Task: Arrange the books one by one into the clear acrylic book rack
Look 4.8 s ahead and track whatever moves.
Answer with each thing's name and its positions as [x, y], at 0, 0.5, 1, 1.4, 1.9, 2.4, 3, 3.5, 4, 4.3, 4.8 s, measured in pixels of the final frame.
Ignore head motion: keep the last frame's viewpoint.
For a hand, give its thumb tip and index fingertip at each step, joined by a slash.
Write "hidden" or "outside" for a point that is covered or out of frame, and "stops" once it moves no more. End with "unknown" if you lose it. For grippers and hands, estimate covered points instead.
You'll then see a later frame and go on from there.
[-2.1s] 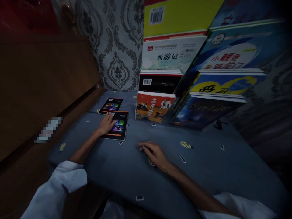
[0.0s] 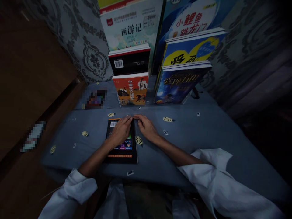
black and orange animal book: [120, 140] [120, 139] [120, 139] [120, 140] [119, 140] [122, 129] stops
left hand: [130, 125]/[134, 118] [129, 125]/[135, 119] [128, 131]/[137, 126] [127, 152]/[139, 145] [129, 164]/[138, 156] [131, 150]/[138, 144] [111, 118]/[114, 113] [105, 143]/[110, 135] [111, 159]/[119, 150] [128, 157]/[138, 150] [134, 152]/[141, 145]
right hand: [139, 122]/[131, 116] [139, 123]/[131, 115] [135, 123]/[129, 119] [134, 124]/[129, 119] stops

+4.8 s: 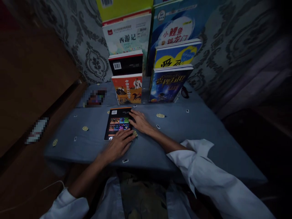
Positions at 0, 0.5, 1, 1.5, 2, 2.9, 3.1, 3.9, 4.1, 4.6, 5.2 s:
black and orange animal book: [119, 123] [116, 124] [117, 114] [117, 112] [117, 113] [117, 113] [117, 113] [119, 114] [118, 114] [114, 124] [121, 120]
left hand: [130, 143]/[137, 136] [124, 143]/[126, 143] [110, 125]/[116, 123] [117, 119]/[119, 115] [131, 107]/[134, 104] [122, 115]/[125, 110] [116, 111]/[120, 107] [105, 112]/[110, 107] [105, 112]/[110, 107] [102, 126]/[103, 122] [114, 124]/[112, 123]
right hand: [129, 119]/[128, 113] [130, 119]/[130, 112] [132, 125]/[130, 120] [132, 124]/[129, 120] [131, 125]/[130, 121] [132, 125]/[129, 121] [132, 125]/[128, 120] [128, 113]/[127, 108] [128, 116]/[127, 111] [132, 124]/[126, 119] [133, 112]/[129, 110]

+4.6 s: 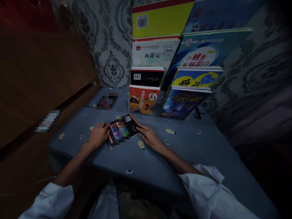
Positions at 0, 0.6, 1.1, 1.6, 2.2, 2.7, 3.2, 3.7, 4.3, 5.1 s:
black and orange animal book: [122, 130] [130, 127] stops
left hand: [110, 129]/[111, 125] [122, 130]/[120, 128] [127, 118]/[127, 113] [136, 119]/[143, 115] [133, 123]/[141, 120] [130, 141]/[141, 139] [130, 148]/[141, 146] [120, 146]/[130, 141] [112, 143]/[122, 137] [113, 141]/[121, 137]
right hand: [140, 133]/[134, 127] [142, 122]/[138, 118] [138, 127]/[138, 121] [139, 127]/[138, 121] [139, 128]/[138, 121] [140, 127]/[138, 121] [139, 132]/[138, 125] [140, 142]/[136, 135] [120, 138]/[115, 133] [131, 124]/[132, 117]

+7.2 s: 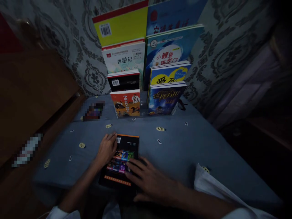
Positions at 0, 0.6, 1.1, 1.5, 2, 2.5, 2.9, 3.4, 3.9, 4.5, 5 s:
black and orange animal book: [121, 160] [119, 167] [125, 133] [122, 136] [124, 133] stops
left hand: [116, 140]/[120, 135] [118, 141]/[121, 139] [110, 135]/[112, 130] [109, 139]/[111, 134] [113, 135]/[116, 129] [116, 129]/[116, 123] [118, 126]/[119, 120] [129, 123]/[131, 119] [132, 122]/[135, 118] [131, 122]/[135, 118] [129, 125]/[135, 122]
right hand: [133, 203]/[123, 174] [131, 181]/[124, 176] [136, 117]/[137, 126] [135, 133]/[130, 129] [134, 135]/[129, 131] stops

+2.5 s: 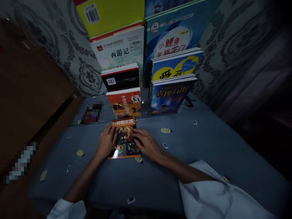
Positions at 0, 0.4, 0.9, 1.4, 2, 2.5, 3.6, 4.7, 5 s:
left hand: [115, 133]/[116, 126] [118, 129]/[118, 123] [130, 126]/[132, 121] [132, 124]/[135, 119] [132, 125]/[136, 119] [130, 128]/[136, 123] [130, 165]/[140, 159] [115, 130]/[117, 124] [115, 130]/[117, 123]
right hand: [136, 139]/[129, 135] [136, 140]/[129, 133] [135, 140]/[129, 134] [135, 140]/[129, 135] [135, 140]/[129, 135] [135, 140]/[130, 135] [140, 136]/[132, 132] [128, 127]/[125, 123] [128, 128]/[126, 124]

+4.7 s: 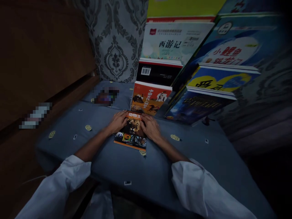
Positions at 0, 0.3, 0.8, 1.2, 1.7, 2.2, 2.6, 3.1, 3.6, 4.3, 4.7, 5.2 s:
left hand: [126, 119]/[129, 114] [126, 119]/[129, 113] [126, 119]/[129, 113] [126, 119]/[129, 113] [126, 119]/[129, 113] [125, 118]/[129, 114] [133, 120]/[139, 117] [141, 120]/[147, 116] [130, 121]/[135, 117] [128, 120]/[130, 114] stops
right hand: [140, 121]/[138, 116] [140, 122]/[138, 117] [134, 131]/[132, 121] [128, 144]/[122, 135] [130, 148]/[130, 132] [136, 137]/[136, 128] [138, 136]/[138, 127] [138, 136]/[138, 126] [139, 132]/[138, 124] [139, 128]/[139, 118] [137, 148]/[138, 126] [138, 152]/[138, 127]

